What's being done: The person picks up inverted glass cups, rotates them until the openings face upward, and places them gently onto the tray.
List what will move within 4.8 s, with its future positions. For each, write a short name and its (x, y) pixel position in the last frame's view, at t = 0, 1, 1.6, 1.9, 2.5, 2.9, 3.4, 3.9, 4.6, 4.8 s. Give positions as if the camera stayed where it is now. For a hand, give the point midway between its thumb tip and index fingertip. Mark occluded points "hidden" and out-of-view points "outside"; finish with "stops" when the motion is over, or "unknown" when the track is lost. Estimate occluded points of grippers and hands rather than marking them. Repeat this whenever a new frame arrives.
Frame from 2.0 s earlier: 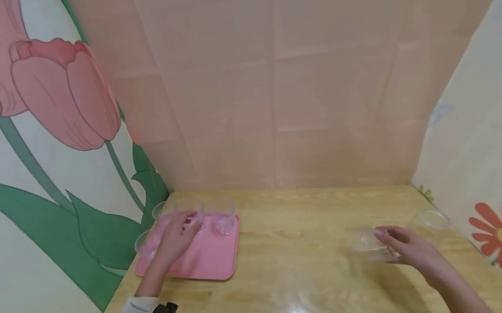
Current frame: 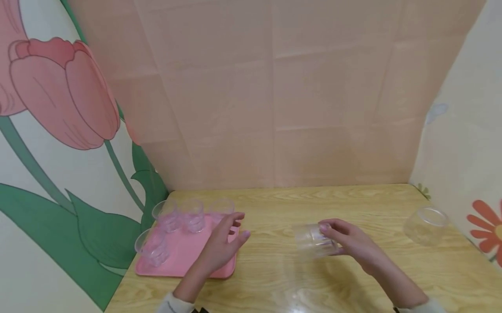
clear ribbed glass cup: (316, 241) (298, 238) (291, 238) (288, 238) (285, 238) (277, 235) (261, 235) (249, 235) (232, 237) (227, 238)
left hand: (256, 223) (272, 227) (282, 231) (286, 232) (286, 232) (281, 229) (265, 226) (256, 226) (242, 230) (239, 230)
right hand: (332, 227) (316, 224) (308, 224) (305, 224) (300, 224) (298, 224) (302, 224) (312, 224) (331, 225) (336, 225)

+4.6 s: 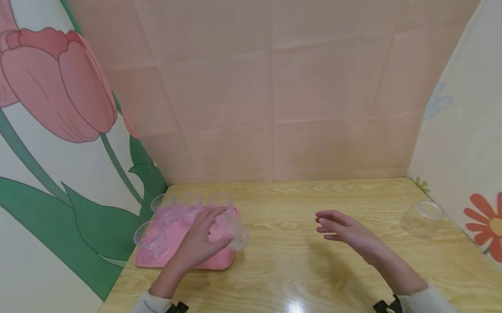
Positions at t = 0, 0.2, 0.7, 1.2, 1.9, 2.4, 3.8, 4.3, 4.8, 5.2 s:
clear ribbed glass cup: (230, 231) (225, 232) (216, 232) (206, 234) (196, 236) (192, 238) (187, 240) stops
left hand: (240, 224) (237, 224) (229, 226) (219, 226) (210, 227) (206, 228) (201, 230) stops
right hand: (328, 219) (333, 219) (346, 216) (356, 216) (371, 215) (386, 213) (424, 204) (431, 206) stops

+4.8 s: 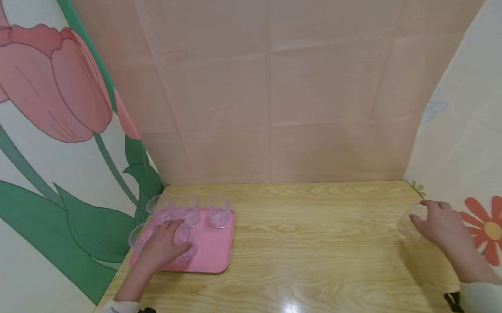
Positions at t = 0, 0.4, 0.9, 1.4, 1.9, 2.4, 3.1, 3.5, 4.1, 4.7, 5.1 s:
clear glass cup: (416, 223) (416, 223) (416, 223) (417, 223) (416, 223) (417, 222) (412, 219) (405, 215) (394, 211) (381, 210) (368, 209)
left hand: (196, 233) (196, 233) (197, 232) (198, 232) (199, 232) (199, 231) (198, 231) (198, 229) (197, 224) (206, 220) (212, 219)
right hand: (428, 209) (426, 209) (424, 206) (424, 206) (422, 206) (422, 205) (420, 200) (417, 198) (408, 195) (395, 193) (381, 194)

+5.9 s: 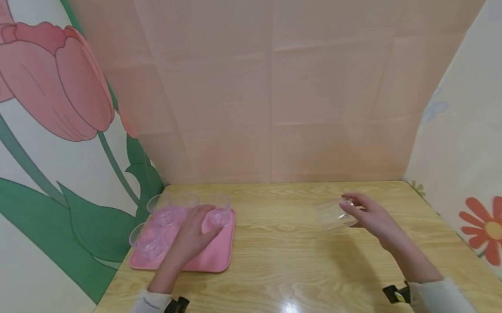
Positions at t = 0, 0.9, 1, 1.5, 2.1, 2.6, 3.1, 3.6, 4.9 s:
clear glass cup: (336, 215) (309, 218) (306, 218) (296, 219) (285, 220) (278, 222) (272, 224) (267, 224) (264, 223)
left hand: (227, 217) (240, 215) (241, 215) (247, 215) (253, 214) (258, 215) (262, 217) (265, 219) unknown
right hand: (351, 200) (324, 204) (322, 204) (311, 205) (301, 205) (294, 207) (288, 208) (284, 210) (280, 211)

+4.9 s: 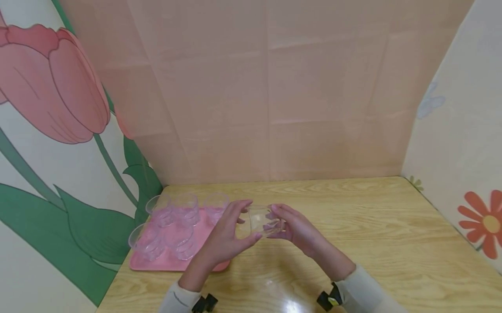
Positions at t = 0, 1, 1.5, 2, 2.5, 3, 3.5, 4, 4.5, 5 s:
clear glass cup: (263, 222) (245, 224) (231, 226) (217, 231) (211, 236) (210, 238) (212, 238) stops
right hand: (279, 209) (291, 207) (303, 207) (316, 207) (323, 205) (327, 205) (331, 203) (336, 203) stops

